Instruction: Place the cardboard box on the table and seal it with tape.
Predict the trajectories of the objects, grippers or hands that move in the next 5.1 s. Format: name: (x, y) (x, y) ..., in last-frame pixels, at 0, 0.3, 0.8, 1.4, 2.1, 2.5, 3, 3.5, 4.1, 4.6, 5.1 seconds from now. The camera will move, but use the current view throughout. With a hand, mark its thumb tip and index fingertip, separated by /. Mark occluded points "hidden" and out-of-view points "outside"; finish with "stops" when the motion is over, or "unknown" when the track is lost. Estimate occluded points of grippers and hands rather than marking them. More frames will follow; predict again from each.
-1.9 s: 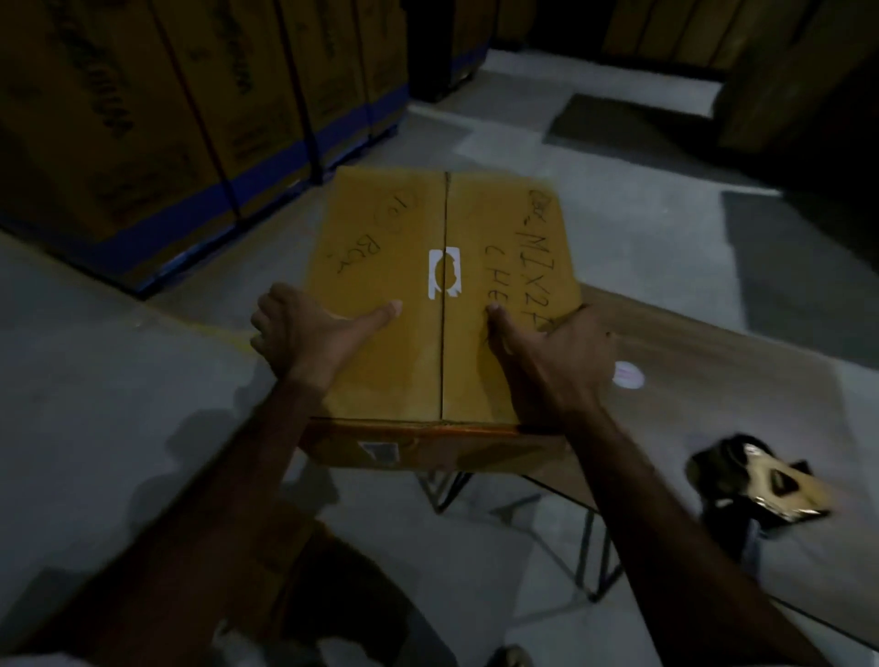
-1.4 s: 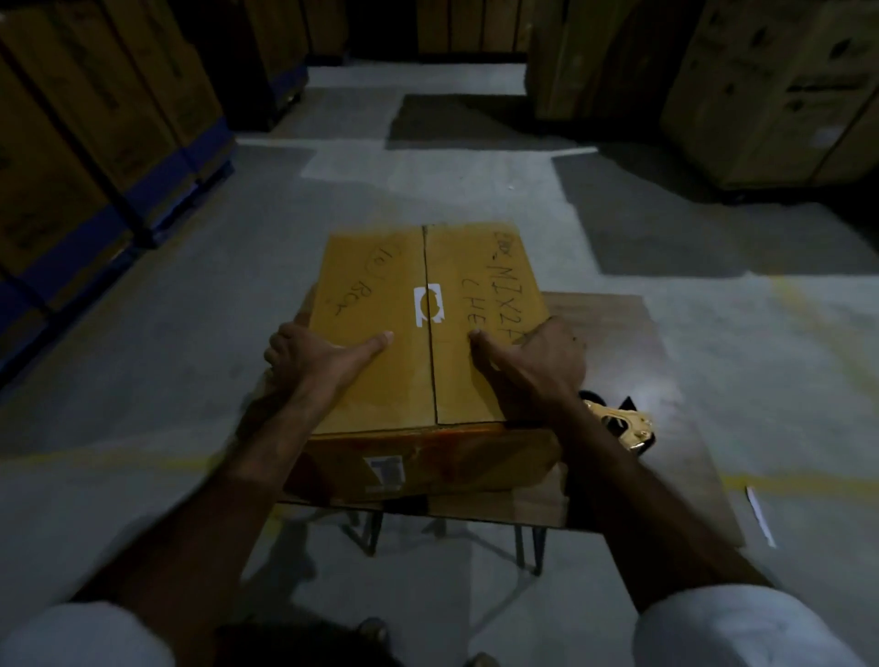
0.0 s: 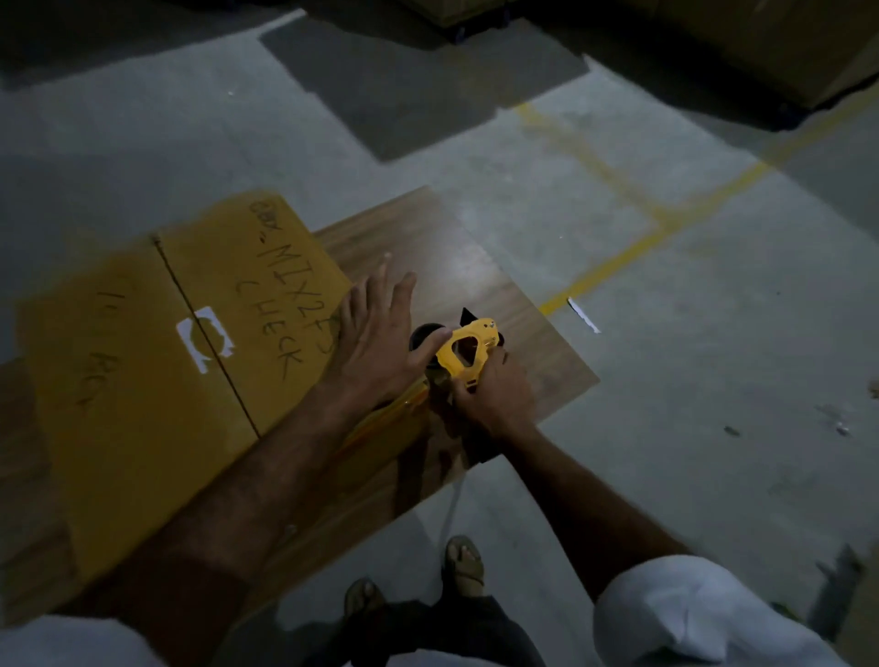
yellow and black tape dispenser: (461, 358) (456, 361) (444, 233) (203, 128) (171, 176) (182, 194) (194, 210) (191, 213) (234, 237) (237, 256) (269, 286)
left hand: (446, 326)/(411, 275) (443, 315)/(412, 279) (358, 282)/(331, 253) (121, 259)/(67, 235) (115, 251)/(85, 233) (114, 250)/(117, 237) (109, 272)/(137, 259) (126, 262)/(143, 280) (123, 262)/(130, 244) (93, 246)/(131, 260) (136, 244)/(141, 240)
right hand: (454, 375)/(487, 360) (458, 402)/(466, 398) (439, 274)/(440, 291) (149, 185)/(154, 201) (116, 225)/(118, 237) (126, 242)/(125, 257) (134, 259)/(136, 275) (125, 265)/(122, 277) (157, 291)/(162, 314) (160, 316)/(163, 341) (153, 347)/(152, 377)

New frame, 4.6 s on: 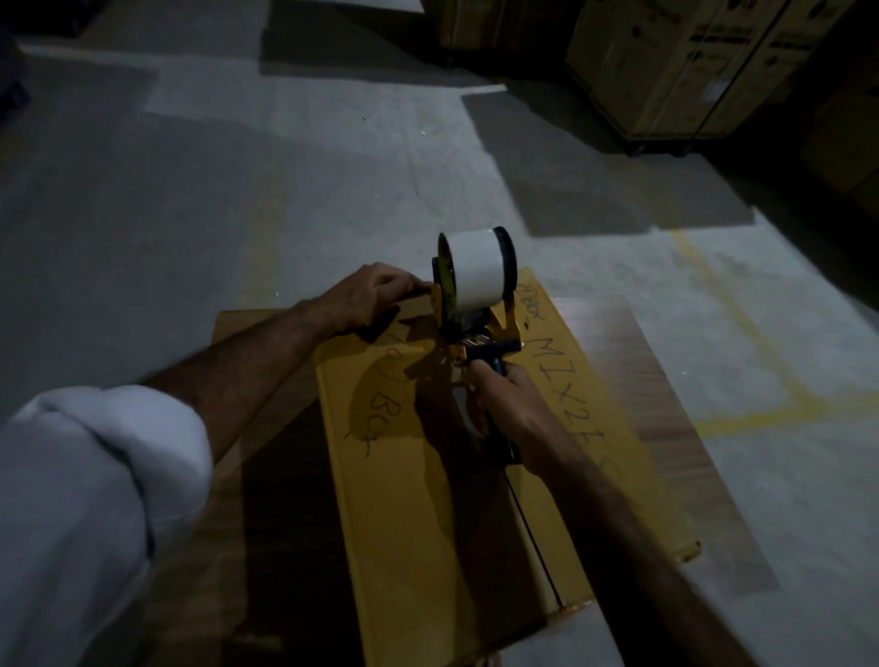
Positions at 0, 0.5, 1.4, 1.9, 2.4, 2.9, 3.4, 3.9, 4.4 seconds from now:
cardboard box with handwriting: (483, 447) (483, 447) (474, 458) (461, 418) (479, 437) (516, 477) (530, 471) (524, 459) (524, 459)
yellow and black tape dispenser: (477, 311) (503, 358) (546, 460) (539, 421) (568, 487) (572, 509) (638, 602) (624, 590) (611, 580)
left hand: (418, 279)/(425, 295) (446, 288)/(436, 279) (466, 369)/(479, 324) (483, 380)/(493, 335) (501, 413)/(496, 358) (523, 585)/(526, 462) (533, 538)/(570, 469) (529, 532)/(564, 465) (566, 533)/(569, 466)
right hand: (467, 369)/(472, 397) (487, 410)/(483, 440) (535, 549)/(525, 570) (537, 506)/(527, 512) (565, 592)/(558, 599) (570, 602)/(568, 615) outside outside/(596, 652) outside

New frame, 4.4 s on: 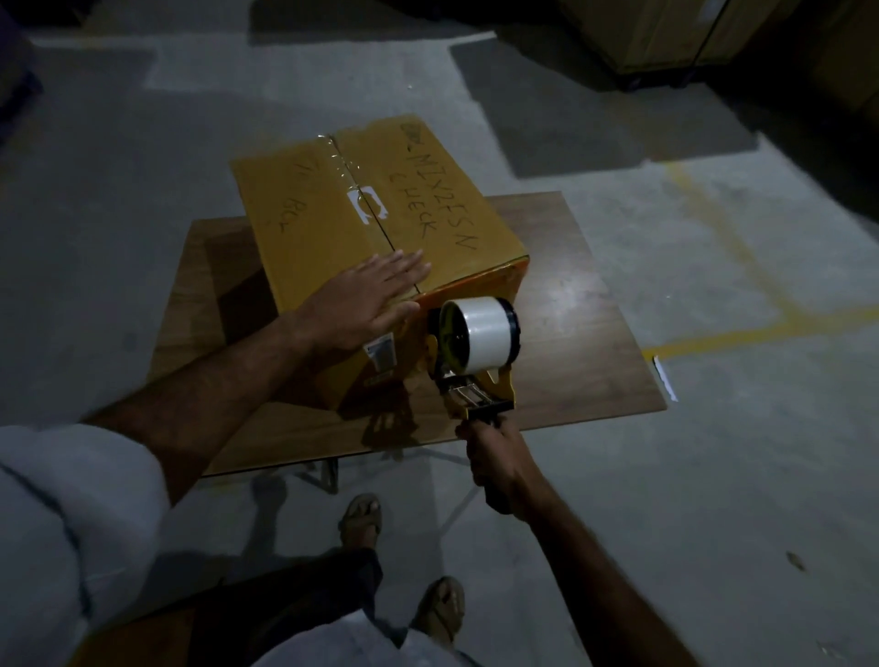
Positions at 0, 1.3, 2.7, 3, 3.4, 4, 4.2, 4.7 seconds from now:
yellow and black tape dispenser: (474, 360) (555, 337) stops
left hand: (416, 303)/(426, 261) (368, 313)/(392, 264) (378, 307)/(352, 280) (379, 330)/(352, 276) (402, 303)/(354, 286) (376, 308)/(350, 279) (359, 344)/(349, 278) (392, 320)/(350, 282)
right hand: (462, 436)/(466, 438) (538, 383)/(556, 385) (396, 300)/(419, 276) (397, 323)/(416, 272) (407, 291)/(425, 268) (395, 310)/(421, 274) (391, 331)/(419, 275) (403, 307)/(426, 266)

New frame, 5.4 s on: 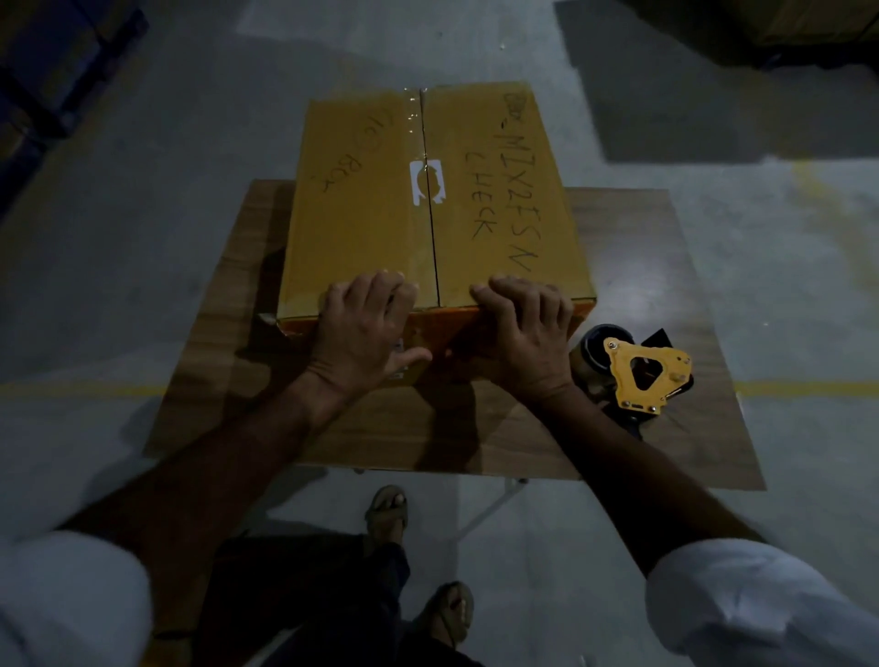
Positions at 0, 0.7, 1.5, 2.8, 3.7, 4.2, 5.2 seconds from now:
cardboard box with handwriting: (433, 223) (433, 223) (433, 223) (417, 214) (414, 234) (411, 222) (457, 221)
left hand: (424, 359)/(401, 285) (426, 330)/(431, 263) (420, 193)/(441, 163) (385, 112)/(366, 93) (298, 223)/(291, 182) (367, 240)/(360, 196) (393, 350)/(398, 278)
right hand: (454, 349)/(487, 283) (437, 311)/(442, 264) (285, 279)/(427, 218) (426, 236)/(447, 186) (356, 243)/(409, 198) (393, 214)/(380, 186) (430, 242)/(432, 192)

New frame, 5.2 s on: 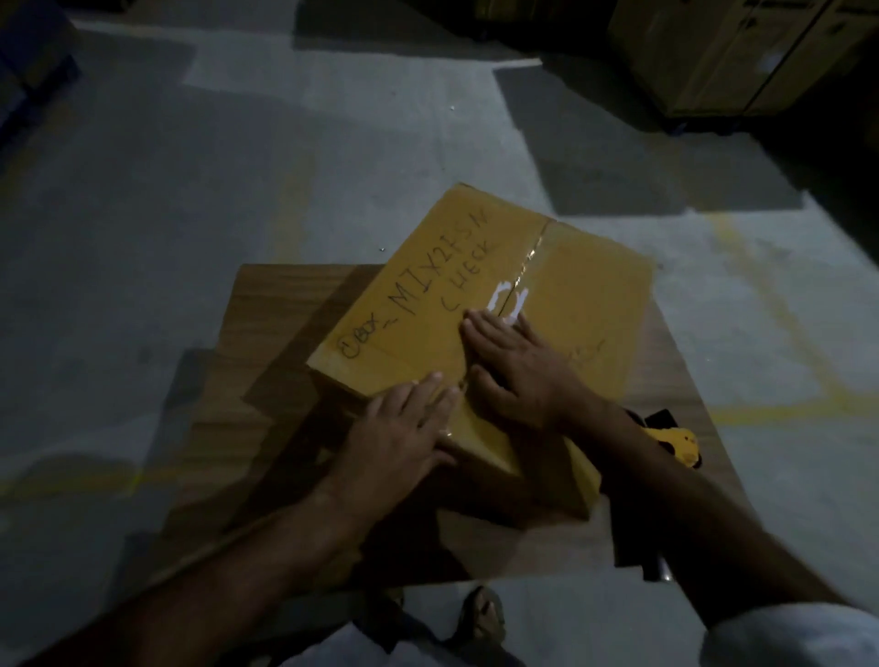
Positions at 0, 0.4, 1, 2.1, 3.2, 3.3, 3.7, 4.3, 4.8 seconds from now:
cardboard box with handwriting: (494, 337) (514, 323) (513, 327) (479, 318) (440, 326) (423, 328) (390, 349) (387, 361) (398, 390)
left hand: (443, 473)/(442, 397) (497, 429)/(507, 367) (491, 437)/(496, 378) (398, 432)/(456, 355) (449, 472)/(403, 328) (399, 471)/(378, 322) (478, 359)/(465, 303) (516, 323)/(494, 237) (560, 356)/(520, 267)
right hand: (475, 364)/(470, 311) (505, 418)/(519, 380) (513, 433)/(543, 404) (454, 468)/(513, 410) (496, 268)/(535, 241) (486, 278)/(533, 255) (494, 330)/(524, 302) (523, 375)/(550, 376) (604, 414)/(618, 398)

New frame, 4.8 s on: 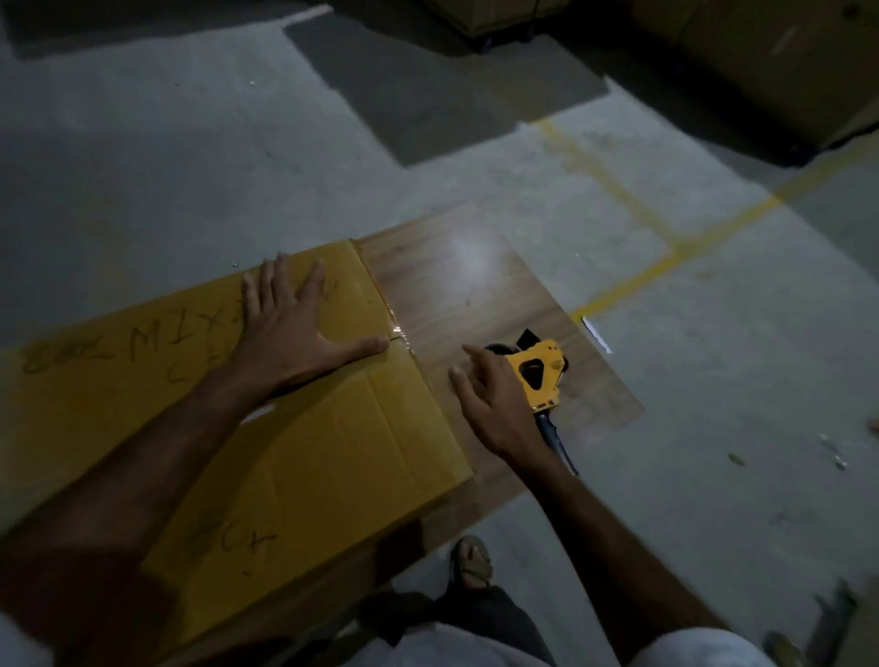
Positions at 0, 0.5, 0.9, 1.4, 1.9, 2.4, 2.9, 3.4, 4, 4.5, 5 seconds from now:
cardboard box with handwriting: (227, 447) (227, 447) (227, 447) (227, 447) (227, 447) (227, 447) (227, 447) (227, 447) (243, 458) (233, 449) (224, 435)
yellow and black tape dispenser: (532, 377) (520, 374) (477, 278) (371, 154) (359, 191) (366, 206) (395, 251) (408, 288) (427, 308) (430, 348) (454, 341)
left hand: (381, 336)/(319, 255) (494, 348)/(477, 313) (424, 291)/(407, 268) (326, 241)/(288, 197) (326, 252)/(323, 223) (332, 259)/(342, 258) (332, 254)/(348, 236) (364, 268)/(352, 252) (373, 307)/(387, 280) (357, 282)/(366, 252) (387, 331)/(396, 296)
right hand: (453, 369)/(467, 345) (522, 430)/(528, 427) (480, 329)/(486, 338) (365, 217)/(367, 223) (354, 251)/(356, 267) (357, 265)/(360, 278) (379, 323)/(378, 340) (391, 360)/(385, 375) (409, 392)/(404, 407) (421, 429)/(418, 436) (443, 426)/(454, 452)

